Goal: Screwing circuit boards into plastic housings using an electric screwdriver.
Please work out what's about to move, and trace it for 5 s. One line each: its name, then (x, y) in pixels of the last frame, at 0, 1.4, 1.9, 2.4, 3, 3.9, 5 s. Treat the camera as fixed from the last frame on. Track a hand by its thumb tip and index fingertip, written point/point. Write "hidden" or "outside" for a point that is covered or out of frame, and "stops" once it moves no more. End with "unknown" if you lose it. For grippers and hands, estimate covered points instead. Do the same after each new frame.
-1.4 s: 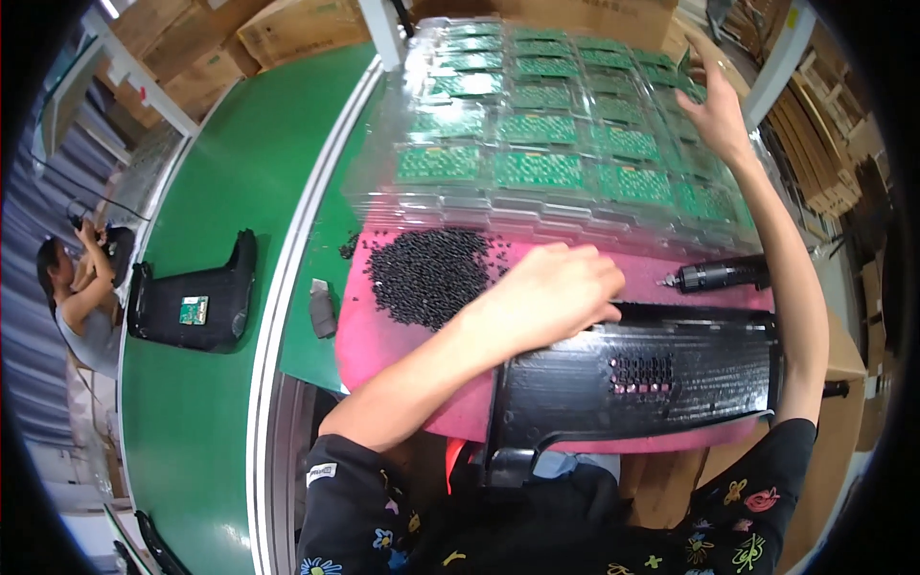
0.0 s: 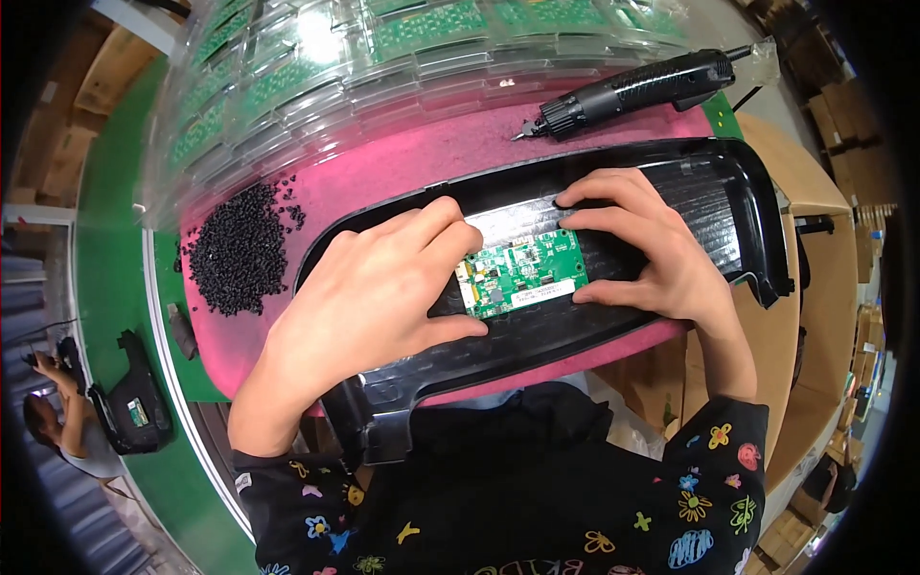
black electric screwdriver: (632, 92) (603, 33) (759, 242) (718, 277) (735, 168) (712, 199) (627, 298)
left hand: (461, 321)/(464, 246) (305, 189)/(305, 180) (466, 235)/(466, 213) (475, 248)/(475, 225) (425, 255)/(455, 238) (395, 271)/(454, 248) (445, 255)/(459, 223)
right hand: (588, 291)/(575, 223) (597, 0)/outside unknown

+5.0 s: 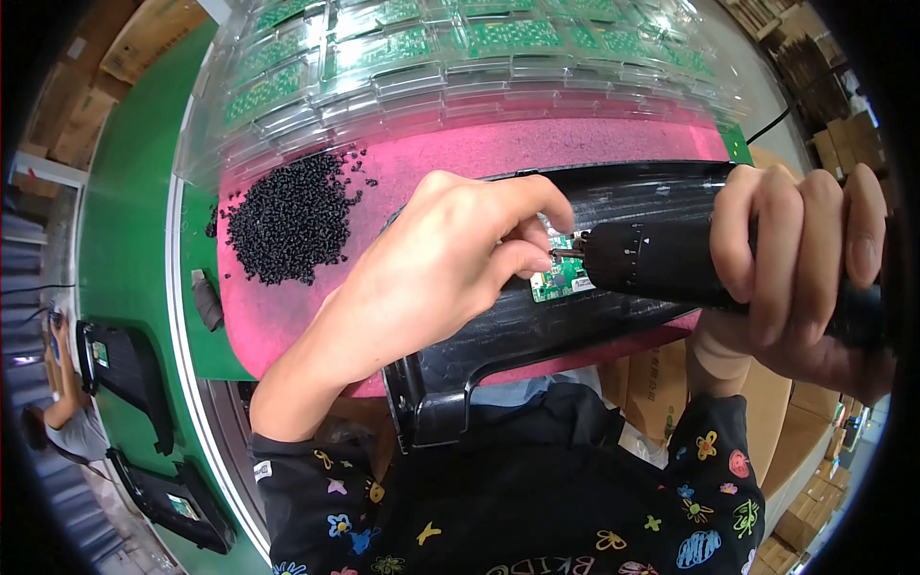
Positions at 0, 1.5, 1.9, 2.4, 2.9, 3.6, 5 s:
black electric screwdriver: (740, 269) (743, 306) (724, 311) (692, 358) (720, 388) (757, 392) (715, 142)
left hand: (539, 248)/(557, 218) (560, 287)/(574, 253) (532, 255)/(553, 230) (520, 275)/(543, 231) (541, 318)/(585, 283) (561, 344)/(610, 299) (489, 232)/(497, 189)

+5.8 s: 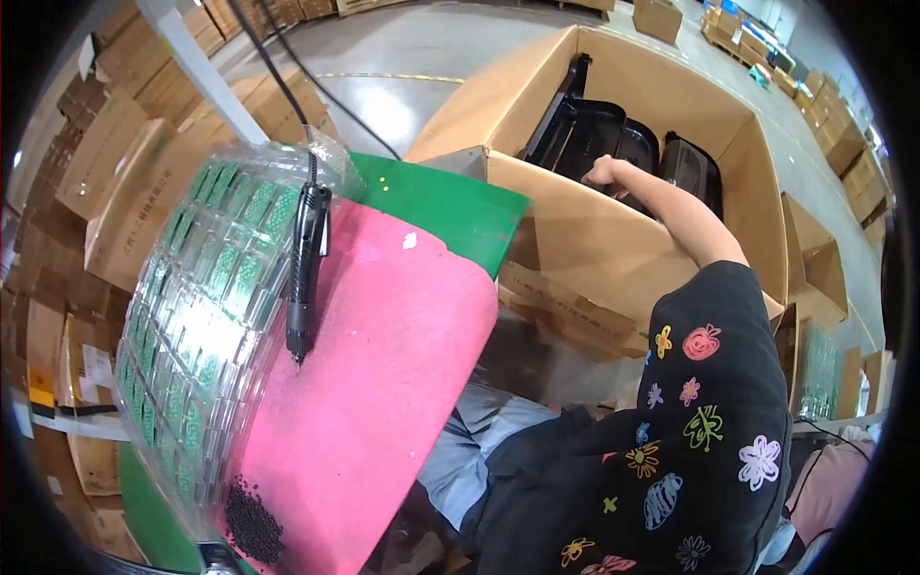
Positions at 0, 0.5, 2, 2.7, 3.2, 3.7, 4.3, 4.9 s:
black plastic housing: (218, 559) outside outside stops
green circuit board: (255, 569) outside outside stops
black plastic housing: (582, 137) (605, 134) (389, 227) (377, 378) (382, 378) (395, 378) (388, 396) (388, 396)
green circuit board: hidden hidden hidden hidden hidden (92, 412) (158, 479) (298, 441)
right hand: (581, 176)/(599, 183) (599, 172)/(605, 177) (457, 145)/(413, 128) (312, 311)/(304, 305) (185, 333)/(160, 321) (154, 326)/(120, 323) (236, 428)/(178, 355) (358, 418)/(308, 388)

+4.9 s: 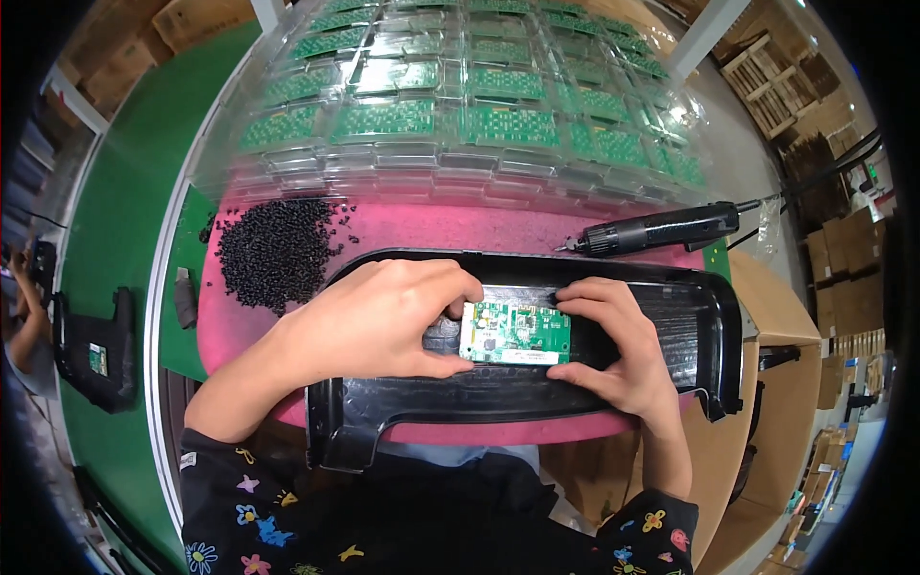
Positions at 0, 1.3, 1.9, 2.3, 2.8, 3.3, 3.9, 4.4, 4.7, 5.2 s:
black electric screwdriver: (657, 230) (645, 219) (657, 165) (513, 231) (412, 199) (510, 102) (421, 62) (374, 140) (316, 112) (292, 101)
green circuit board: (515, 333) (500, 318) stops
left hand: (462, 364)/(478, 297) (338, 235)/(340, 216) (350, 196)/(348, 184) (439, 307)/(447, 283) (444, 311)/(447, 285) (430, 315)/(427, 289) (407, 307)/(418, 287) (422, 298)/(413, 269) (414, 288)/(415, 245) (381, 203)/(380, 185)
right hand: (556, 371)/(570, 303) (713, 227)/(719, 190) (703, 156)/(672, 117) (840, 411)/(779, 265) (759, 484)/(722, 286) (693, 192)/(627, 167) (607, 153)/(572, 153) (778, 180)/(640, 117) (702, 135)/(570, 86) (555, 116)/(494, 124)

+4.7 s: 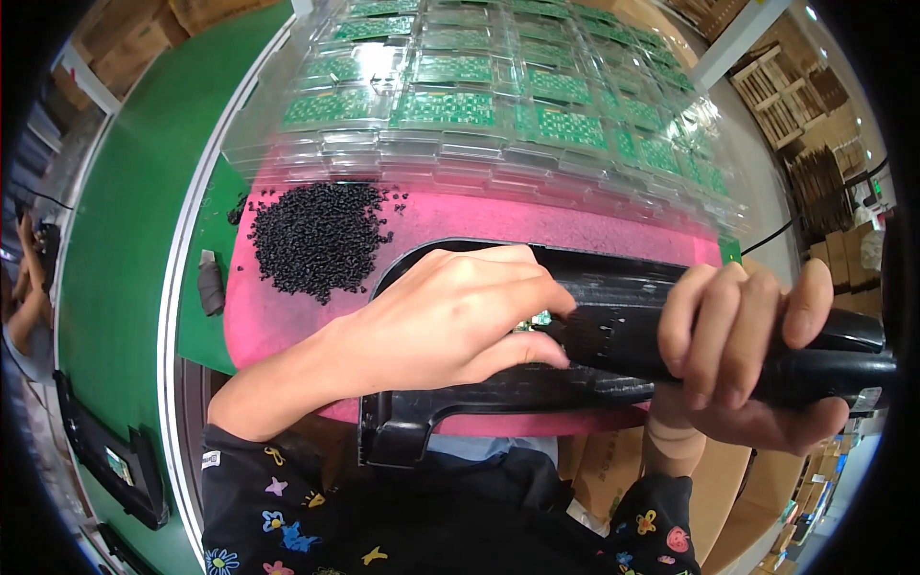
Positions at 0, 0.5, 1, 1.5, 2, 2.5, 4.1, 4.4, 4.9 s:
black electric screwdriver: (726, 349) (700, 301) (670, 293) (670, 338) (699, 390) (651, 372) (705, 400) (722, 412) (761, 351)
left hand: (544, 350)/(550, 310) (503, 252)/(512, 237) (504, 301)/(501, 283) (501, 319)/(502, 300) (518, 360)/(518, 330) (502, 323)/(493, 302) (520, 349)/(511, 327) (532, 370)/(538, 333) outside
right hand: (840, 423)/(802, 312) (785, 324)/(700, 249) (704, 305)/(642, 251) (735, 410)/(674, 276) (793, 475)/(767, 361) (726, 439)/(662, 323) (789, 500)/(781, 381) (780, 513)/(783, 401) (770, 381)/(730, 320)

